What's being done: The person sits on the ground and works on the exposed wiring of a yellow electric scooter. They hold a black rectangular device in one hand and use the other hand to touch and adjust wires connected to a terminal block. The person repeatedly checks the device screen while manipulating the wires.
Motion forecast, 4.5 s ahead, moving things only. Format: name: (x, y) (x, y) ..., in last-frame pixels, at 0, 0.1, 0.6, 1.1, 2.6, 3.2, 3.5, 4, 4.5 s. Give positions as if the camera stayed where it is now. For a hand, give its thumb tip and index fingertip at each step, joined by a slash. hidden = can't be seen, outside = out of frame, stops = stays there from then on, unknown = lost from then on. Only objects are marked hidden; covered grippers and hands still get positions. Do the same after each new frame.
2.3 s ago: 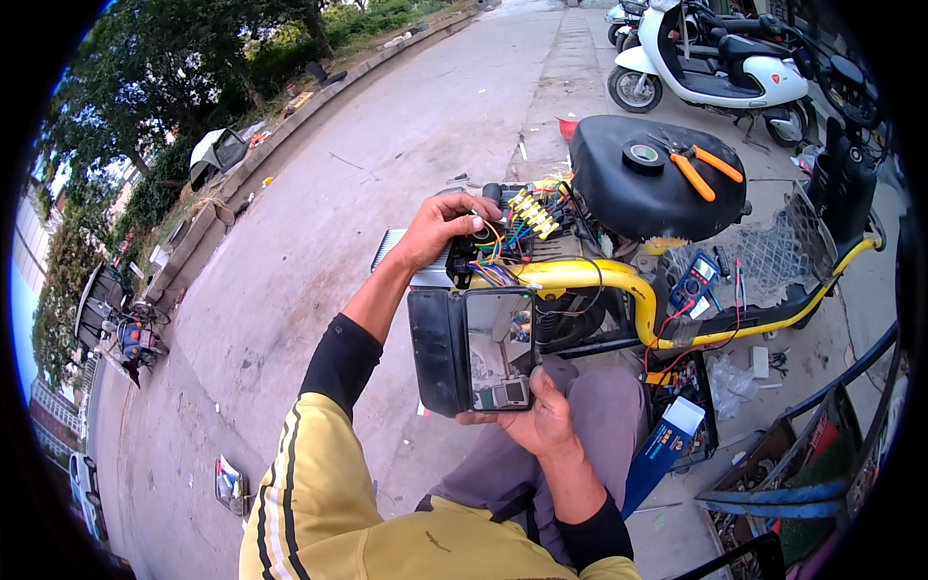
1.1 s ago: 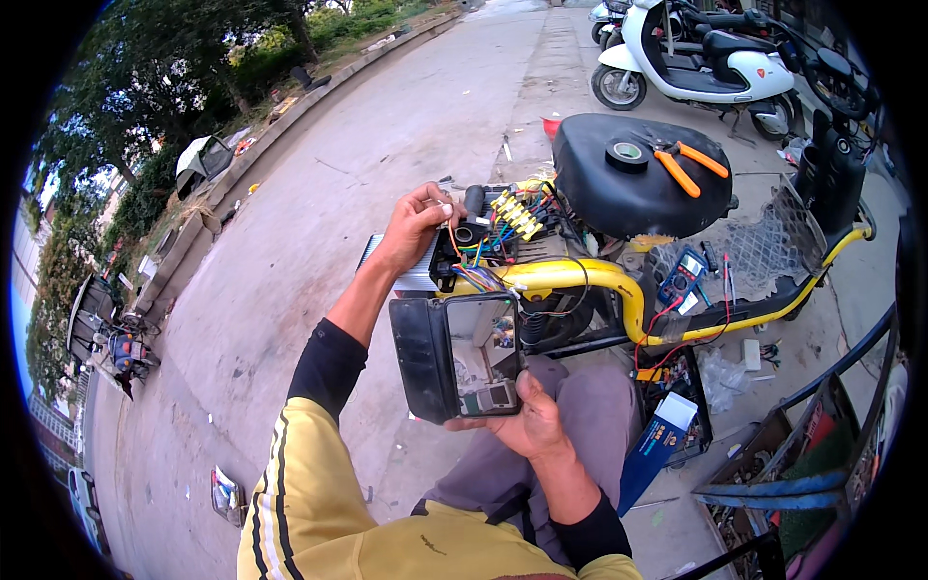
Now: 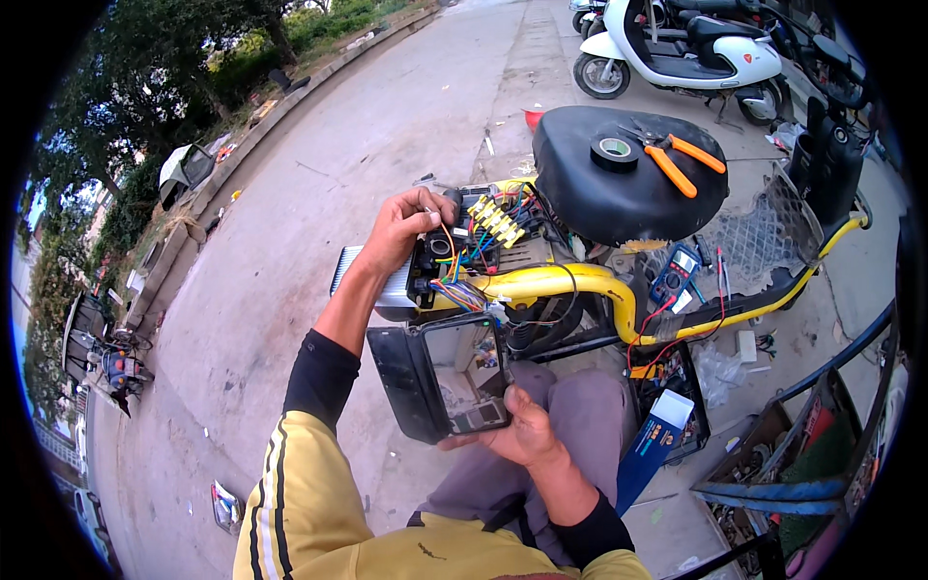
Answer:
black smartphone in flip case: (444, 377) (448, 378) (468, 379) (420, 336) (433, 329) (442, 333) stops
left hand: (436, 220)/(433, 221) (438, 220)/(436, 222) (440, 222)/(436, 224) (434, 221)/(429, 224) (449, 224)/(440, 228) stops
right hand: (516, 393)/(464, 372) (521, 389)/(469, 371) (547, 398)/(486, 377) (509, 353)/(443, 328) (519, 346)/(452, 324) (527, 350)/(460, 329) stops

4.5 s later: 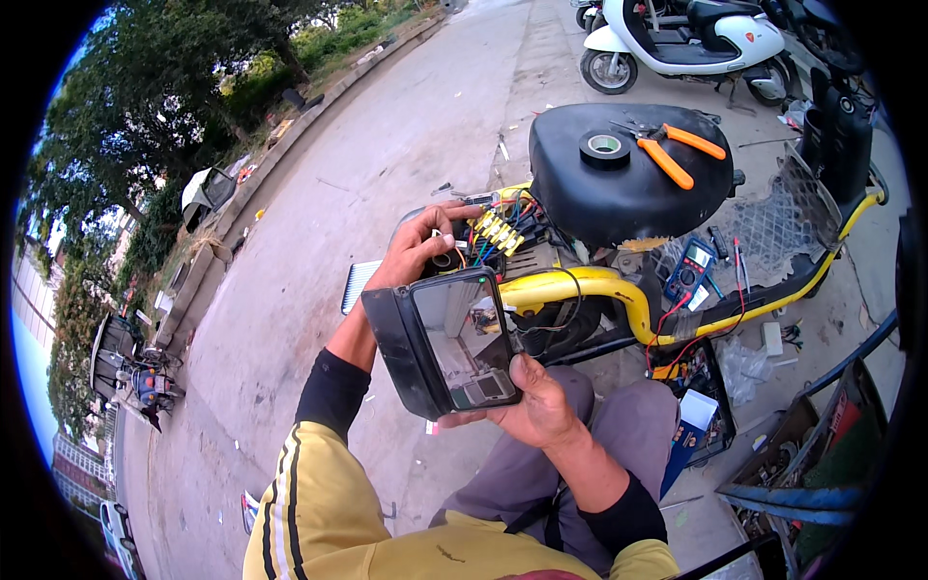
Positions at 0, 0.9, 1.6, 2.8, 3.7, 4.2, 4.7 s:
black smartphone in flip case: (444, 342) (444, 344) (432, 354) stops
right hand: (523, 356)/(464, 338) (521, 358)/(467, 336) (505, 363)/(456, 353) (492, 369)/(447, 358) (495, 367)/(447, 355) stops

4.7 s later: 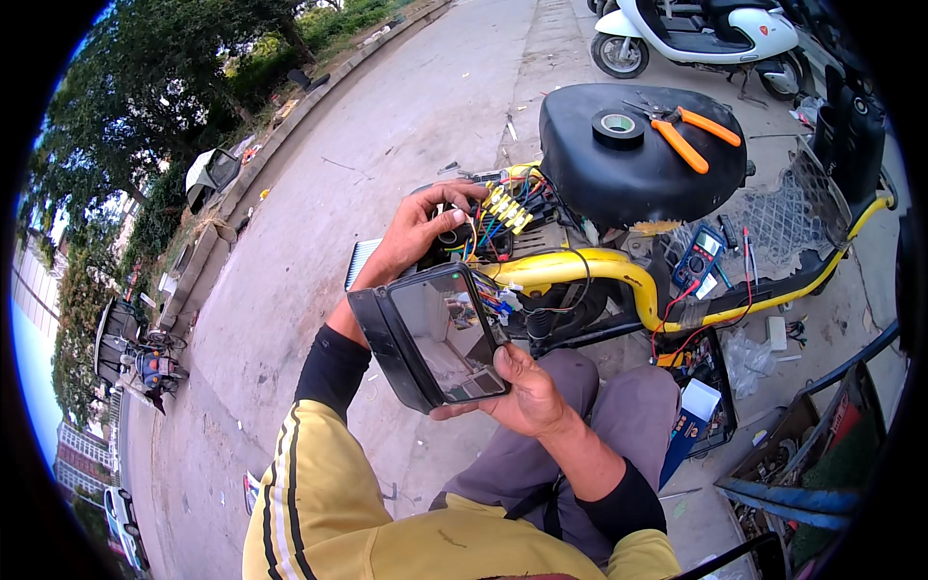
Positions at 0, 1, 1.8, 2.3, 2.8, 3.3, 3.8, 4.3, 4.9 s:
black smartphone in flip case: (431, 336) (436, 331) hidden hidden (433, 335) (425, 345) (419, 349) stops
left hand: (464, 216)/(469, 218) (464, 215)/(469, 216) (459, 216)/(463, 218) (458, 214)/(450, 223) (460, 212)/(451, 221) (459, 210)/(450, 219) (458, 211)/(444, 225) (456, 206)/(459, 212) (454, 208)/(459, 214)

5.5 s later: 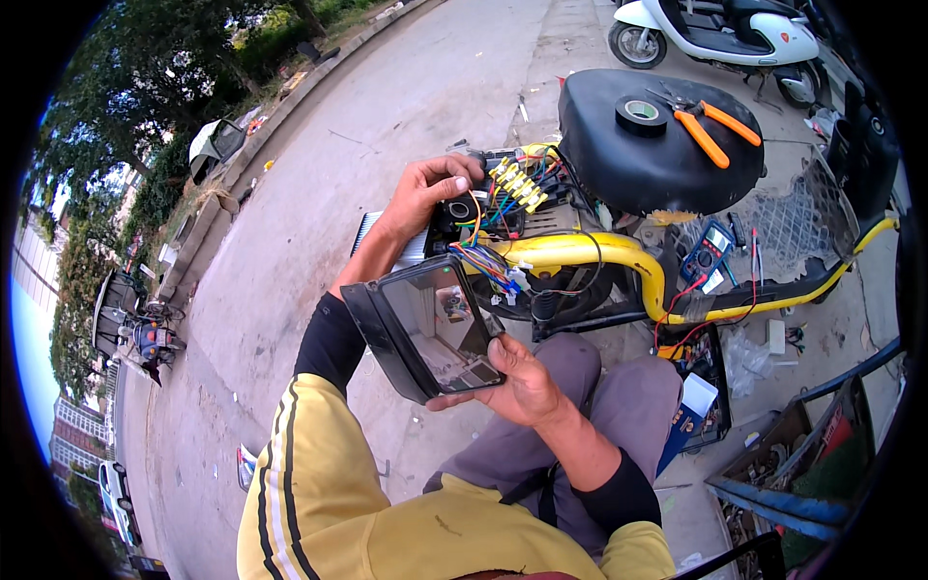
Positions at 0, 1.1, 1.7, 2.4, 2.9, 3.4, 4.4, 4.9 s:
black smartphone in flip case: (425, 329) (455, 302) (459, 299) (448, 309) (422, 336) (411, 368) stops
bundle of multicolored wires with connectors: (490, 265) (490, 265) (490, 265) (490, 265) (490, 265) (508, 269) stops
left hand: (467, 184)/(464, 192) (470, 186)/(474, 189) (470, 186)/(472, 189) (473, 189)/(476, 190) (478, 197)/(474, 199) (500, 314)/(506, 306) (480, 282)/(481, 266) (467, 275)/(468, 263)
right hand: (495, 340)/(448, 323) (539, 317)/(477, 292) (544, 315)/(481, 288) (534, 324)/(473, 297) (497, 349)/(446, 334) (491, 378)/(435, 374) (485, 376)/(432, 373) (476, 377)/(423, 378)

